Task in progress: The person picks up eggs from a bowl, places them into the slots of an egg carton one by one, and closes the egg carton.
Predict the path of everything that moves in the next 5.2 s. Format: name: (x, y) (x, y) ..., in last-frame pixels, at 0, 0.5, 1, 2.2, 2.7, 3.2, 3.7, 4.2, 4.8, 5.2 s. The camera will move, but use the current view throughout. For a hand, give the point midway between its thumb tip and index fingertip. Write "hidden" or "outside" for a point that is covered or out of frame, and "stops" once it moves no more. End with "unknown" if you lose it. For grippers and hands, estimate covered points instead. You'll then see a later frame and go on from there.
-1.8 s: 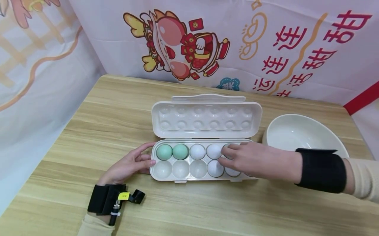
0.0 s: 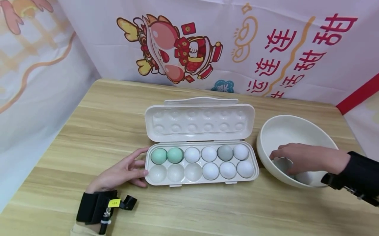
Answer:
gray egg: (283, 165) (282, 164) (281, 155) (260, 148) (238, 158) (224, 161) (209, 160) (193, 169) hidden hidden
right hand: (274, 170) (275, 170) (274, 160) (254, 150) (235, 157) (222, 161) (208, 160) (190, 163) (184, 171) (183, 172)

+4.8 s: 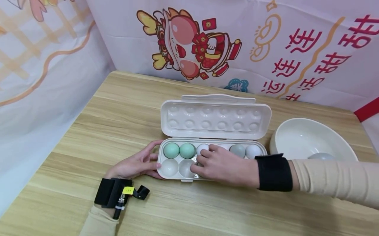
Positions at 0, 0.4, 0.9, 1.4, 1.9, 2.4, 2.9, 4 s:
right hand: (198, 167) (196, 168) (197, 167) (209, 164) (246, 151) (277, 146) (293, 146) unknown

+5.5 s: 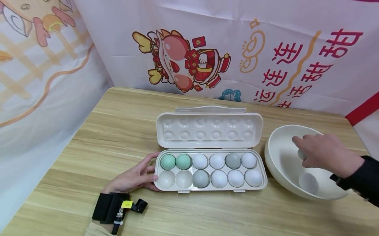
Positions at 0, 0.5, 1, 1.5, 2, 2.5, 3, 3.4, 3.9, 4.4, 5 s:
gray egg: (303, 154) (299, 152) (291, 150) (272, 146) (253, 151) (235, 154) (221, 155) (211, 162) (196, 171) (182, 181) (180, 184)
right hand: (296, 155) (294, 153) (287, 149) (271, 145) (252, 148) (235, 148) (220, 152) (210, 160) (196, 169) (182, 179) (180, 177)

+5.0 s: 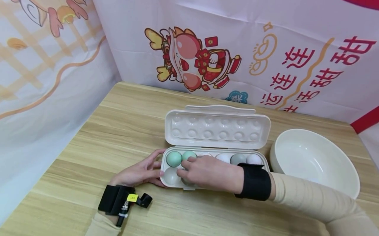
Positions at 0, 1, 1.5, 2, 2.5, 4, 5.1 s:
right hand: (186, 173) (184, 176) (190, 173) (209, 173) (233, 169) (287, 172) (294, 183)

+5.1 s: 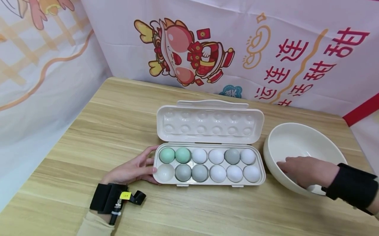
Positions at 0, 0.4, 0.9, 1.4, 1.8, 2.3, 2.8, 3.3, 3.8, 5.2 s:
white egg: hidden hidden hidden (302, 180) (301, 173) (300, 163) (295, 155) (283, 157) (261, 156) (196, 169)
right hand: (287, 177) (285, 175) (291, 179) (299, 183) (298, 179) (293, 167) (286, 161) (272, 163) (250, 159) (190, 174)

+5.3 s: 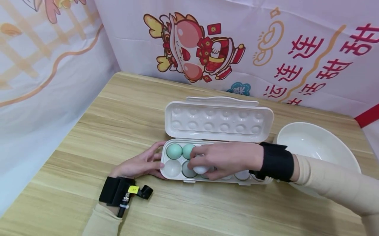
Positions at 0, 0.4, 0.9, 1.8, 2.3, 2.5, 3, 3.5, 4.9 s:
white egg: (201, 167) (189, 170) (175, 173) (170, 172) (170, 172) (170, 172) (173, 168) stops
right hand: (195, 172) (182, 175) (170, 175) (156, 171) (161, 168) (163, 169) (172, 164) (183, 159) (222, 150)

